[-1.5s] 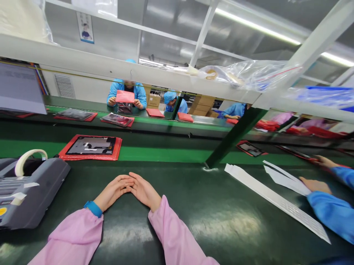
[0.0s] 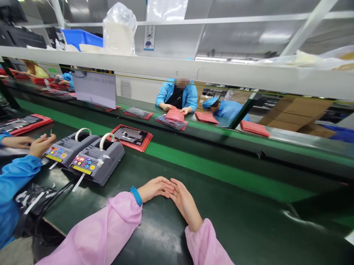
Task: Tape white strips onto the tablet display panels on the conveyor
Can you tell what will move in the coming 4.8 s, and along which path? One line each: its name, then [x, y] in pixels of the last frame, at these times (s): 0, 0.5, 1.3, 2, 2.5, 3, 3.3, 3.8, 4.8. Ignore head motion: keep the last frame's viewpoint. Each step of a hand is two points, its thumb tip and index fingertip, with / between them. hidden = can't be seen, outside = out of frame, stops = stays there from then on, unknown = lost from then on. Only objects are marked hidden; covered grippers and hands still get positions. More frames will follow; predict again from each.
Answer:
right hand: [177, 182]/[171, 180] [176, 183]/[170, 178] [172, 185]/[168, 180] stops

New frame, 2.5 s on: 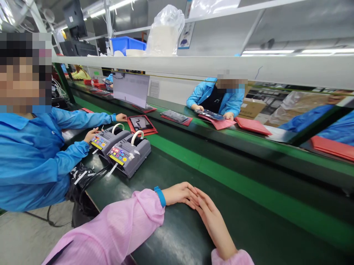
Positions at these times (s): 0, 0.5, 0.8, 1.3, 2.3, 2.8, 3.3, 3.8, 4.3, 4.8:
long white tape strip: [113, 169] [113, 169] [113, 169] [113, 169] [113, 169] [113, 169] [113, 169] [111, 171] [92, 156] hidden
left hand: [197, 197]/[195, 192] [196, 197]/[195, 193] [197, 197]/[195, 193] [198, 196]/[196, 193] [198, 198]/[195, 194] [198, 197]/[195, 194] [180, 201]/[183, 199] [108, 175]/[116, 189] [88, 153]/[90, 162] [94, 145]/[98, 152]
right hand: [200, 196]/[195, 189] [199, 196]/[195, 189] [199, 196]/[195, 190] [199, 195]/[195, 189] [199, 196]/[195, 190] [199, 196]/[195, 190] [211, 200]/[202, 194] [210, 201]/[202, 195] [209, 205]/[202, 198] [208, 207]/[201, 199]

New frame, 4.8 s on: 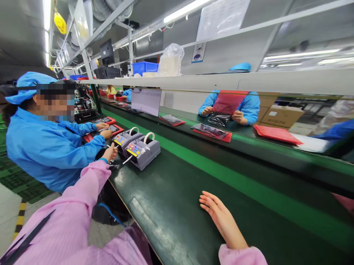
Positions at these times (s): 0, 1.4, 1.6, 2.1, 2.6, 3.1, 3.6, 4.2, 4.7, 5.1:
tablet display panel with flex cable: hidden outside outside [350, 212] [310, 196] [195, 156] [200, 175] [202, 200] [193, 198] [188, 193]
red bubble wrap sleeve: hidden outside outside [344, 209] [305, 195] [190, 152] [195, 174] [186, 197] [190, 191] [186, 192]
long white tape strip: hidden [190, 169] [195, 172] [192, 171] [189, 173] [175, 171] [168, 154] [174, 156] [173, 155] [188, 163]
short white tape strip: hidden [204, 174] [208, 178] [205, 171] [197, 167] [179, 162] [173, 146] [183, 152] [183, 151] [188, 155]
left hand: [116, 143]/[118, 148] [205, 182]/[206, 179] [206, 182]/[208, 182] [205, 181]/[207, 175] [206, 185]/[198, 169] [201, 183]/[181, 159] [186, 159]/[174, 147] [188, 165]/[182, 152] [181, 166]/[185, 152] [184, 170]/[196, 169]
right hand: [207, 197]/[203, 193] [248, 195]/[243, 193] [275, 196]/[274, 195] [312, 211]/[315, 214] [292, 196]/[299, 195] [189, 163]/[190, 159] [217, 168]/[225, 166] [218, 177]/[219, 184] [207, 182]/[209, 187] [190, 161]/[190, 161]

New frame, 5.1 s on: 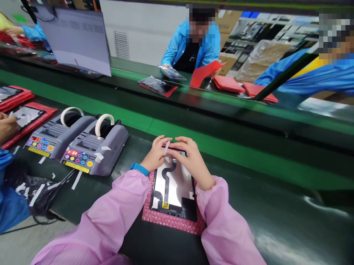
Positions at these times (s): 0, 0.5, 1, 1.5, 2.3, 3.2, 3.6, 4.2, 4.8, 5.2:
long white tape strip: [166, 147] [177, 169] [164, 171] [162, 173] stops
short white tape strip: [163, 135] [171, 140] [159, 141] [169, 149] [170, 158] [176, 163] stops
left hand: [162, 155]/[175, 151] [160, 151]/[171, 142] [158, 162]/[160, 144] [164, 178]/[170, 151] [160, 170]/[167, 161] [169, 176]/[176, 169] [170, 177]/[177, 169] [158, 155]/[161, 146] [153, 158]/[153, 151] [105, 197]/[108, 191]
right hand: [171, 150]/[170, 147] [176, 171]/[176, 173] [166, 173]/[166, 176] [165, 173]/[167, 175] [178, 156]/[175, 156] [177, 160]/[178, 167] [175, 160]/[178, 166] [212, 172]/[209, 174] [210, 168]/[206, 167] [213, 159]/[209, 158]

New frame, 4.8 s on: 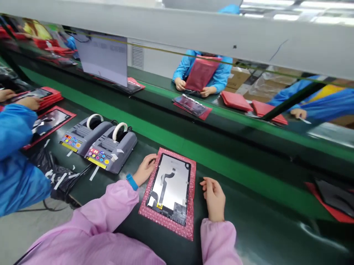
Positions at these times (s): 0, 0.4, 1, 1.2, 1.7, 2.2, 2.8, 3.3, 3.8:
tablet display panel with flex cable: [170, 189] [170, 189] [170, 189] [170, 189] [170, 189] [170, 189] [174, 189] [183, 159] [190, 139]
red bubble wrap sleeve: [169, 192] [169, 192] [169, 192] [169, 192] [169, 192] [169, 192] [169, 192] [183, 164] [190, 142]
long white tape strip: [94, 173] [94, 173] [98, 172] [98, 176] [70, 161] [47, 157] [118, 147] [164, 141] [159, 139]
short white tape strip: hidden hidden hidden hidden [92, 174] hidden hidden hidden [164, 142]
left hand: [157, 164]/[158, 158] [115, 191]/[117, 187] [96, 180]/[97, 177] [97, 183]/[98, 180] [74, 181]/[72, 169] [68, 156]/[53, 155] [163, 197]/[163, 178] [174, 161]/[166, 147] [170, 157]/[162, 144]
right hand: [207, 180]/[204, 179] [211, 172]/[208, 171] [209, 176]/[205, 174] [208, 177]/[205, 174] [208, 179]/[205, 175] [208, 182]/[205, 176] [205, 196]/[198, 196] [194, 165]/[193, 160] [200, 141]/[200, 139]

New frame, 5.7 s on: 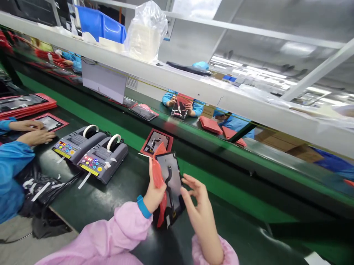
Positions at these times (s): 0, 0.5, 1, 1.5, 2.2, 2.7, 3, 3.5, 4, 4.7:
tablet display panel with flex cable: [172, 186] [176, 230] [194, 239] [209, 234] [158, 205] stops
red bubble wrap sleeve: [159, 184] [149, 199] [154, 198] [156, 206] stops
long white tape strip: [144, 155] [141, 155] [138, 155] [164, 192] [139, 169] [160, 183] [152, 198] stops
short white tape strip: hidden hidden [133, 155] [159, 181] [140, 173] hidden hidden hidden hidden [149, 192]
left hand: [169, 183]/[159, 163] [158, 187]/[159, 178] [145, 176]/[139, 160] [157, 213]/[164, 191] [136, 186]/[136, 177] [144, 201]/[148, 186] [140, 205]/[150, 196] [143, 210]/[151, 205] [145, 212]/[151, 206] [142, 201]/[144, 198]
right hand: [183, 190]/[187, 179] [195, 228]/[192, 223] [213, 240]/[211, 239] [223, 239]/[220, 235] [170, 200]/[175, 194] [160, 181]/[158, 185] [156, 192]/[155, 196] [152, 194]/[151, 198] [151, 194]/[151, 197] [155, 188]/[154, 185]

